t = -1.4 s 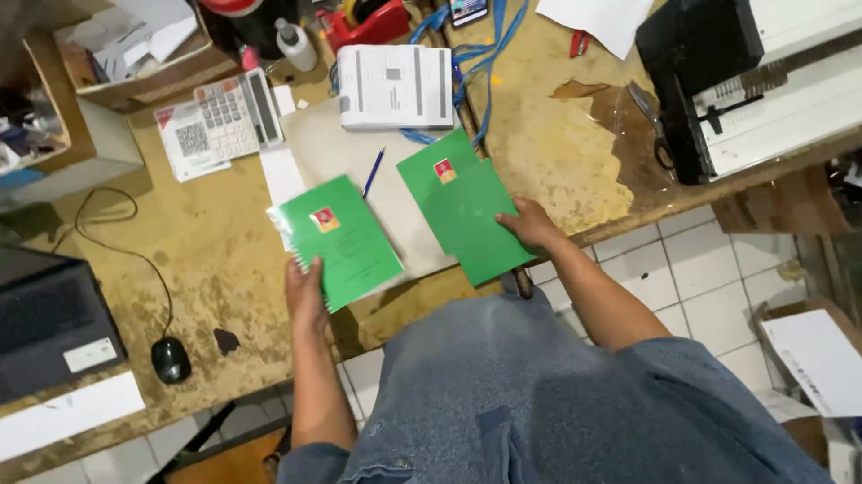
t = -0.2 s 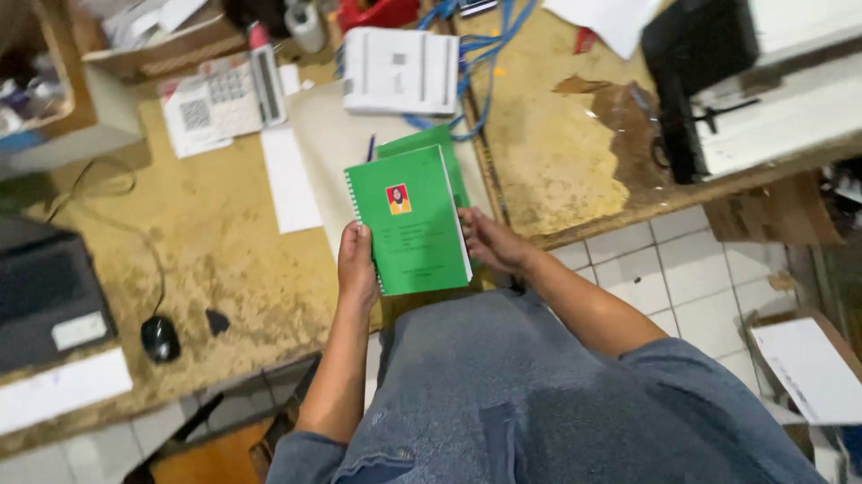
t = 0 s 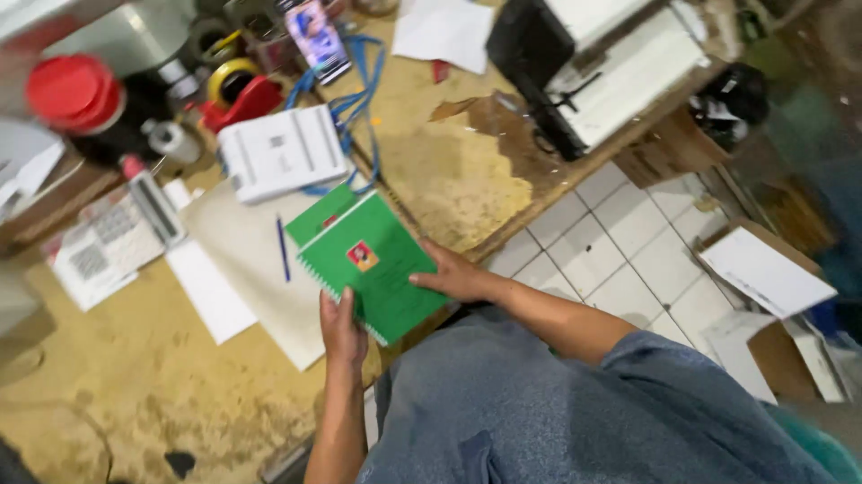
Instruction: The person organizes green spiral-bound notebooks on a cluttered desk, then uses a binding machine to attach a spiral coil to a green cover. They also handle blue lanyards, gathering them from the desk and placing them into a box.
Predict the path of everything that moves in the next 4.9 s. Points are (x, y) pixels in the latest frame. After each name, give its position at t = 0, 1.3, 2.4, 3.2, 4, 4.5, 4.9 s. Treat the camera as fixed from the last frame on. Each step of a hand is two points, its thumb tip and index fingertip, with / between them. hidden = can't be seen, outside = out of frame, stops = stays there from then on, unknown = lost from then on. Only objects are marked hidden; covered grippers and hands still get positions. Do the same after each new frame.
green spiral-bound notebook: (376, 269) (818, 152) hidden hidden hidden hidden hidden
left hand: (342, 288)/(336, 275) (820, 103)/(810, 93) (751, 54)/(735, 55) (709, 125)/(687, 126) (585, 254)/(568, 260) (562, 244)/(544, 253) (516, 238)/(499, 237)
right hand: (414, 281)/(407, 253) (818, 216)/(824, 197) outside (749, 102)/(727, 97) (660, 179)/(640, 178) (615, 159)/(591, 160) (585, 165)/(563, 155)

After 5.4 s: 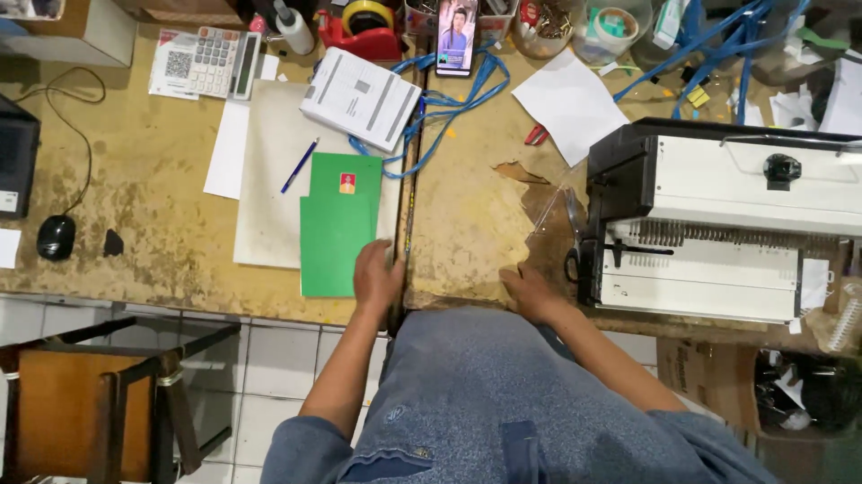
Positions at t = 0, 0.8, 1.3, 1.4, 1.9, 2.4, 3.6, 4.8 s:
green cover sheets: (341, 223) (341, 221) (340, 207) (340, 206) (393, 228) (414, 233) (417, 186) (432, 191)
left hand: (401, 263)/(392, 244) (368, 245)/(321, 221) (375, 230)/(342, 200) (373, 224)/(334, 195) (407, 257)/(378, 225) (393, 267)/(369, 241) (362, 235)/(354, 218) (382, 231)/(379, 214)
right hand: (506, 298)/(502, 272) (487, 239)/(486, 222) (495, 273)/(491, 248) (498, 278)/(494, 253) (465, 262)/(468, 238) (457, 224)/(458, 209) (499, 181)/(509, 170) (500, 190)/(503, 171)

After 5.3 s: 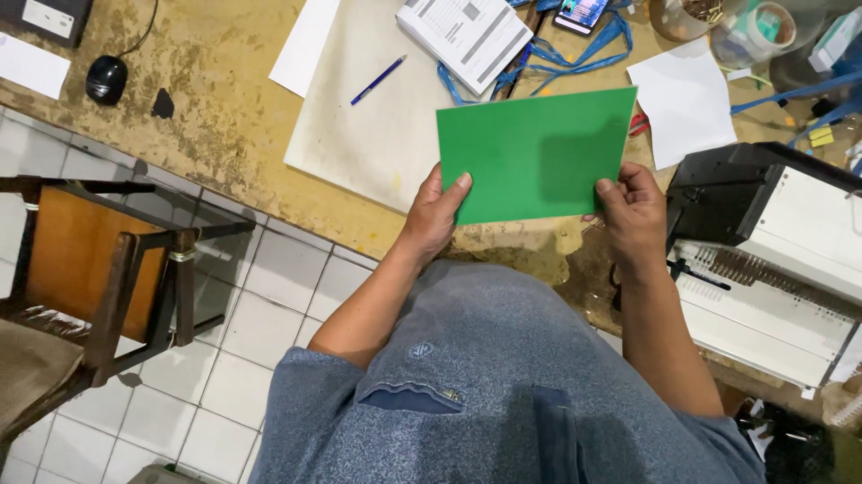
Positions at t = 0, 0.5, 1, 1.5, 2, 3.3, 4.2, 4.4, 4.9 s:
green cover sheets: (535, 156) (534, 155) (521, 155) (527, 156) (539, 161) (530, 163) (528, 164) (527, 164) (531, 185)
left hand: (461, 180)/(463, 160) (445, 167)/(462, 155) (434, 160)/(457, 146) (449, 168)/(460, 156) (461, 176)/(472, 161) (445, 176)/(459, 160) (444, 179)/(458, 162) (444, 180)/(457, 164) (450, 196)/(464, 181)
right hand: (607, 181)/(611, 168) (611, 183)/(614, 172) (596, 179)/(601, 170) (594, 183)/(602, 169) (601, 188)/(612, 170) (598, 195)/(611, 177) (597, 197)/(607, 177) (596, 198)/(605, 178) (599, 222)/(608, 202)

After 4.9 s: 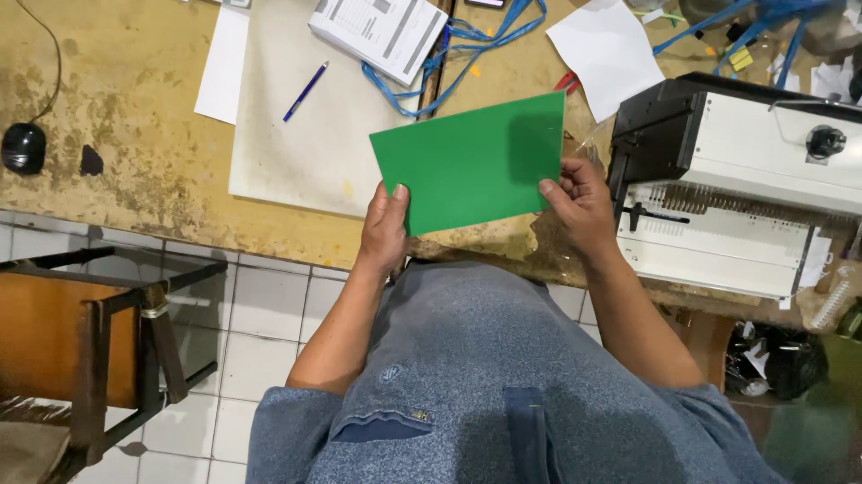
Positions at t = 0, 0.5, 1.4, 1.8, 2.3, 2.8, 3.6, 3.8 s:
green cover sheets: (473, 163) (525, 188) (719, 271) (713, 255) (709, 238) stops
left hand: (396, 191)/(407, 173) (447, 206)/(457, 186) (677, 297)/(665, 275) (706, 309)/(738, 287) (714, 273)/(735, 255) (710, 260)/(731, 243) stops
right hand: (545, 184)/(550, 163) (591, 223)/(588, 213) (747, 301)/(742, 294) (742, 281)/(737, 276) (745, 255)/(738, 252) (741, 244)/(737, 242) stops

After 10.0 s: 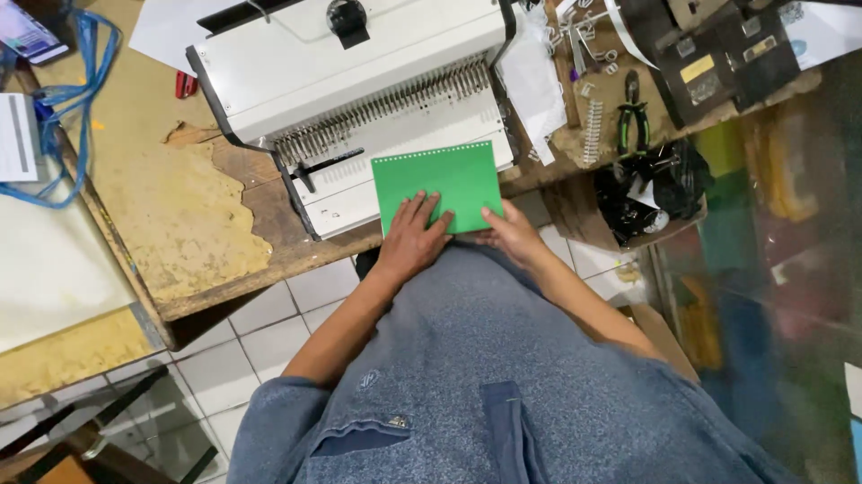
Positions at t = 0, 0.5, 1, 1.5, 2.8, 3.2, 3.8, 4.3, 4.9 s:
green cover sheets: (438, 188) (410, 213) (138, 226) (165, 218) (147, 226) (147, 226) (156, 220) (160, 214) (62, 284)
white spiral binding coil: (593, 130) (593, 130) (593, 130) (593, 130) (596, 127) (610, 127) (392, 209) (232, 232) (103, 251)
left hand: (449, 232)/(450, 210) (349, 226)/(350, 199) (92, 267)/(82, 253) (151, 246)/(105, 233) (246, 236)/(214, 219) (219, 265)/(186, 261) (178, 268)/(123, 271) (136, 271)/(125, 264) (35, 340)/(11, 342)
right hand: (490, 201)/(488, 198) (447, 225)/(449, 217) (309, 258)/(306, 238) (333, 262)/(336, 245) (583, 139)/(604, 136) (593, 137)/(610, 133) (373, 228)/(378, 207) (226, 256)/(242, 234) (111, 262)/(116, 246)

